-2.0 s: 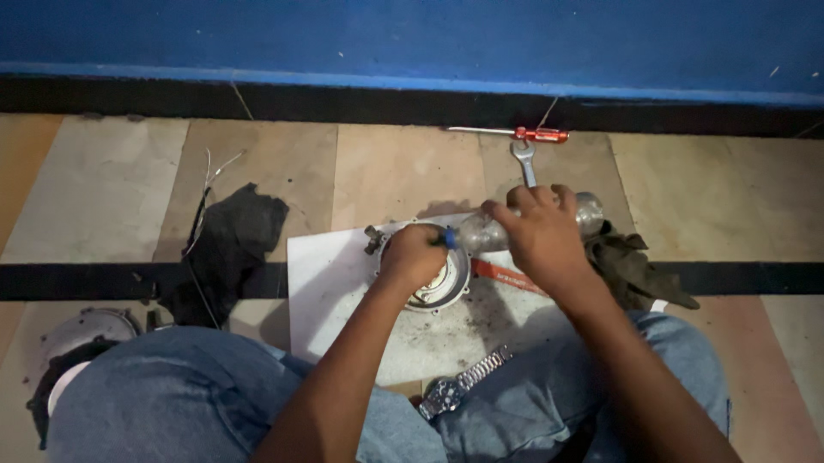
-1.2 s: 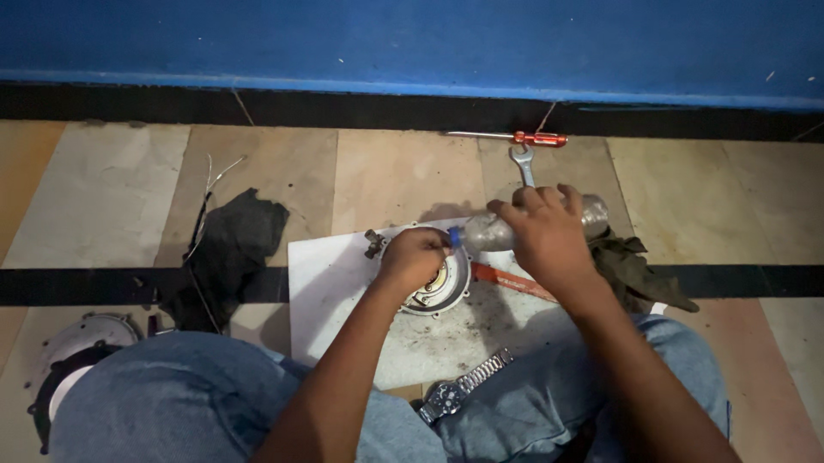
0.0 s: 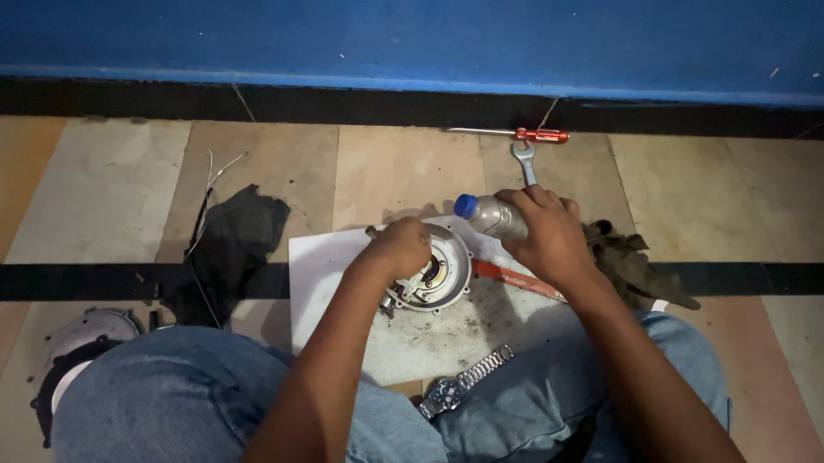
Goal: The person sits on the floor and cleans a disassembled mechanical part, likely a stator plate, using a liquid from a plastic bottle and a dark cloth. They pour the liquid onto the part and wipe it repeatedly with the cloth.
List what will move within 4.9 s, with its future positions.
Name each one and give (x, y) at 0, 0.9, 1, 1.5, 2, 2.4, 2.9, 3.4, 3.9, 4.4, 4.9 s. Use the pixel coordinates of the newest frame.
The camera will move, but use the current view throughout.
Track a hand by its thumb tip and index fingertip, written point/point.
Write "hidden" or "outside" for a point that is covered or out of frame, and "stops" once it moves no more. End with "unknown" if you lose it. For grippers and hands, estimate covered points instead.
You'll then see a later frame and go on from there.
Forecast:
small dark metal part: hidden hidden hidden hidden hidden (414, 226) (419, 226) (427, 232) (434, 238) (436, 241) (431, 233)
left hand: (423, 243)/(432, 241) (426, 245)/(432, 243) (424, 244)/(431, 245) (431, 235)/(429, 238) (427, 225)/(418, 235) (423, 234)/(428, 229) (435, 224)/(426, 239) (434, 235)/(441, 231) (440, 244)/(447, 242) (441, 251)/(449, 248) (441, 243)/(445, 242)
right hand: (507, 242)/(500, 199) (506, 242)/(500, 199) (507, 243)/(501, 200) (507, 244)/(504, 197) (507, 245)/(506, 199) (505, 246)/(504, 199) (504, 243)/(503, 200) (509, 245)/(498, 205) (517, 224)/(489, 209) (520, 224)/(489, 208) (498, 245)/(486, 208)

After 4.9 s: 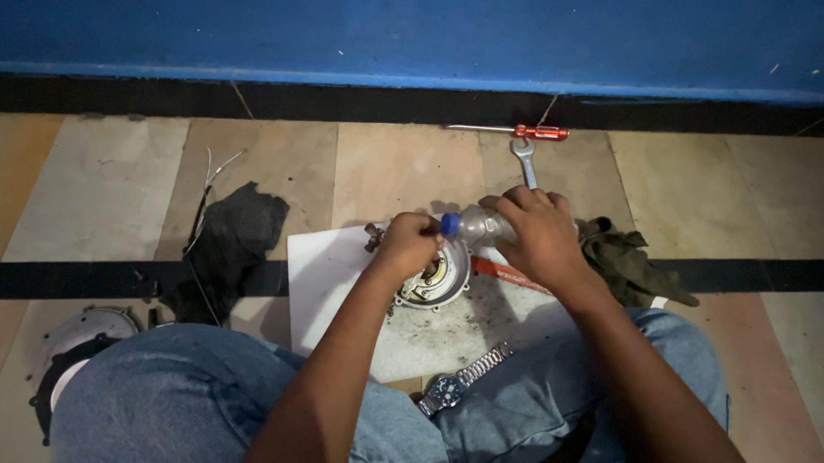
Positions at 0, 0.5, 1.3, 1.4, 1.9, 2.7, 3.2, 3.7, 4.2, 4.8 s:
left hand: (439, 239)/(443, 238) (430, 237)/(434, 239) (443, 224)/(448, 233) (445, 218)/(452, 228) (445, 229)/(450, 225) (437, 229)/(435, 235) (447, 242)/(450, 242) (441, 250)/(454, 247) (436, 222)/(440, 244) (444, 225)/(449, 240)
right hand: (497, 241)/(484, 204) (498, 243)/(487, 203) (503, 243)/(491, 201) (501, 243)/(490, 200) (508, 236)/(505, 191) (515, 218)/(489, 202) (507, 241)/(488, 202) (520, 222)/(488, 205) (524, 218)/(491, 201) (516, 231)/(489, 199)

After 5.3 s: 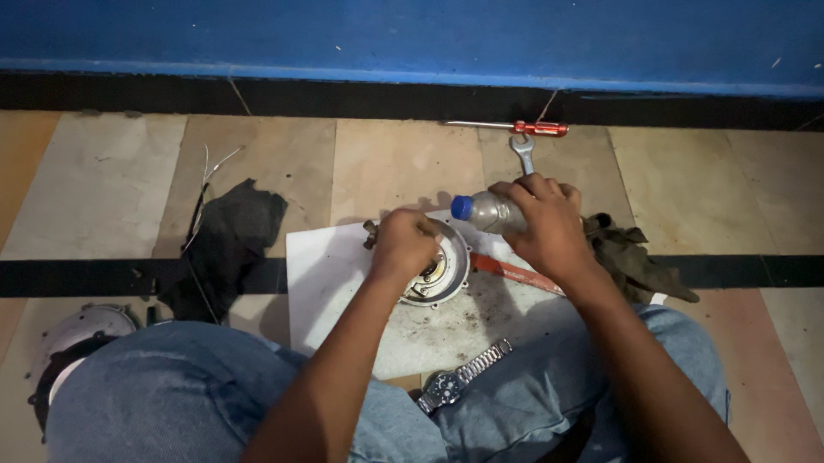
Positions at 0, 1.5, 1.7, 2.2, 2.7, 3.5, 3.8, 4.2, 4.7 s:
clear plastic bottle with blue cap: (512, 215) (513, 213) (515, 216) (524, 201) (524, 201) (518, 215) stops
left hand: (432, 236)/(435, 230) (449, 233)/(463, 224) (428, 236)/(428, 225) (441, 235)/(444, 228) (424, 259)/(434, 242) (419, 209)/(421, 218) (431, 208)/(433, 225) (449, 218)/(437, 228) (446, 226)/(458, 221)
right hand: (511, 232)/(495, 190) (509, 233)/(500, 190) (506, 230)/(502, 188) (513, 220)/(525, 176) (509, 220)/(519, 176) (514, 231)/(503, 193) stops

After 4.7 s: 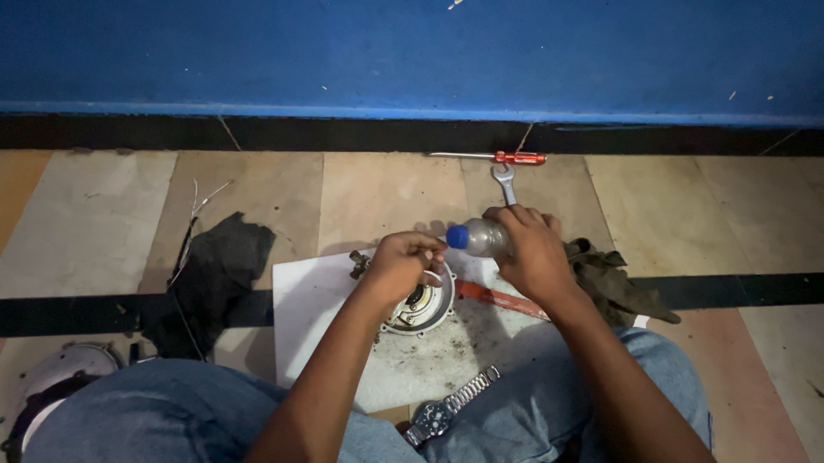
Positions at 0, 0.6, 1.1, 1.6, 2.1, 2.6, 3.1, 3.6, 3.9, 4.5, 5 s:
clear plastic bottle with blue cap: (501, 238) (515, 224) (507, 232) (504, 230) (509, 230) (510, 224) (515, 220) (511, 227) (509, 228) stops
small dark metal part: (425, 253) (427, 260) (428, 251) (421, 250) (427, 255) (430, 257) (430, 254) (428, 249) (414, 252) (406, 247) (411, 245)
left hand: (434, 252)/(445, 247) (433, 263)/(440, 261) (438, 262)/(442, 253) (427, 251)/(436, 249) (437, 262)/(441, 257) (437, 267)/(448, 260) (439, 264)/(448, 256) (433, 249)/(439, 246) (428, 260)/(424, 262) (420, 254)/(419, 252) (432, 253)/(422, 259)
right hand: (504, 259)/(489, 220) (512, 238)/(478, 216) (510, 251)/(481, 215) (508, 251)/(486, 211) (509, 238)/(480, 210) (510, 236)/(476, 209) (514, 234)/(480, 206) (514, 238)/(485, 205) (514, 236)/(487, 205) (509, 240)/(486, 206) (509, 246)/(486, 204)

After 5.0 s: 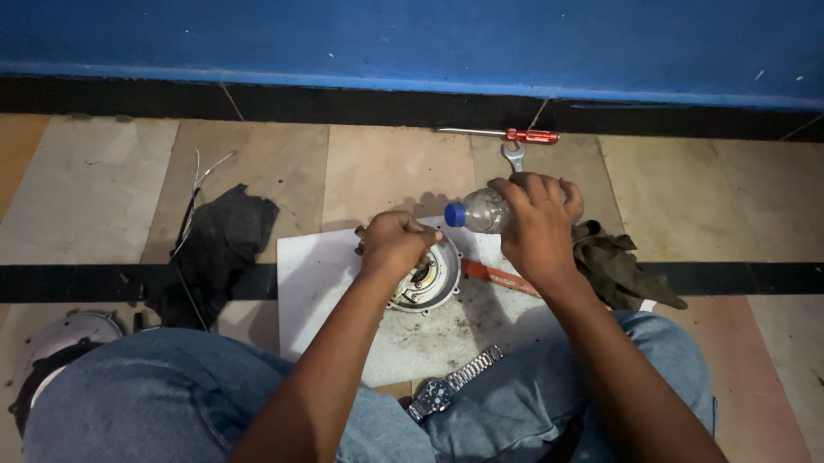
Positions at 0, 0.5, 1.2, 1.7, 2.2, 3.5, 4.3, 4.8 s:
clear plastic bottle with blue cap: (512, 208) (509, 208) (511, 205) (542, 192) (502, 144) (459, 136) stops
dark olive cleaning rag: (617, 268) (617, 268) (617, 268) (617, 268) (617, 268) (573, 224) (496, 237) (505, 247)
small dark metal part: (416, 226) (418, 229) (416, 230) (425, 230) (422, 232) hidden (421, 240) (435, 244)
left hand: (437, 235)/(427, 241) (442, 237)/(430, 246) (431, 223)/(428, 239) (433, 232)/(444, 221) (439, 232)/(438, 209) (439, 192)/(443, 176) (432, 224)/(437, 226) (445, 233)/(450, 229)
right hand: (516, 229)/(494, 185) (515, 228)/(494, 184) (513, 224)/(501, 180) (510, 202)/(536, 175) (467, 174)/(479, 150) (585, 218)/(600, 217) (516, 220)/(519, 226) (537, 225)/(543, 227)

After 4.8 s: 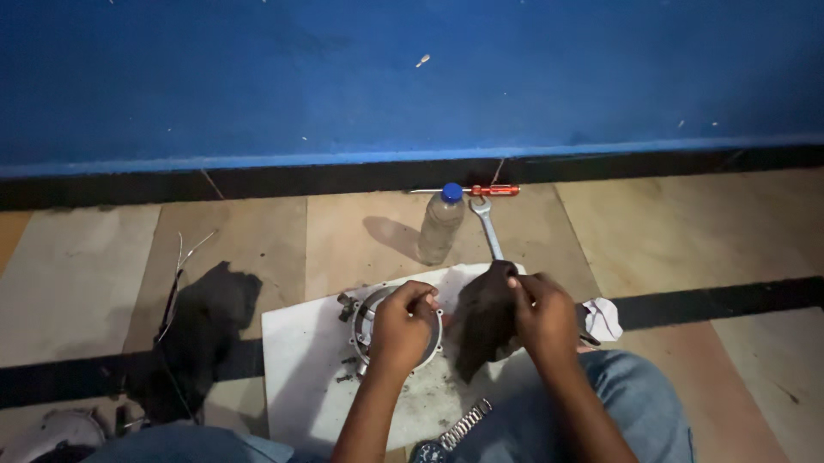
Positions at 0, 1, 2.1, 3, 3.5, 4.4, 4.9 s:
dark olive cleaning rag: (487, 315) (467, 322) (452, 327) (450, 344) (430, 324) (427, 335) (446, 347)
left hand: (430, 297)/(433, 293) (445, 318)/(453, 276) (455, 303)/(450, 260) (448, 299)/(457, 243) (423, 288)/(418, 238) (414, 292)/(408, 247) (431, 302)/(448, 249)
right hand: (514, 282)/(519, 282) (476, 311)/(461, 305) (465, 302)/(470, 308) (459, 289)/(456, 306) (437, 282)/(436, 285) (428, 296)/(430, 293) (440, 281)/(432, 293)

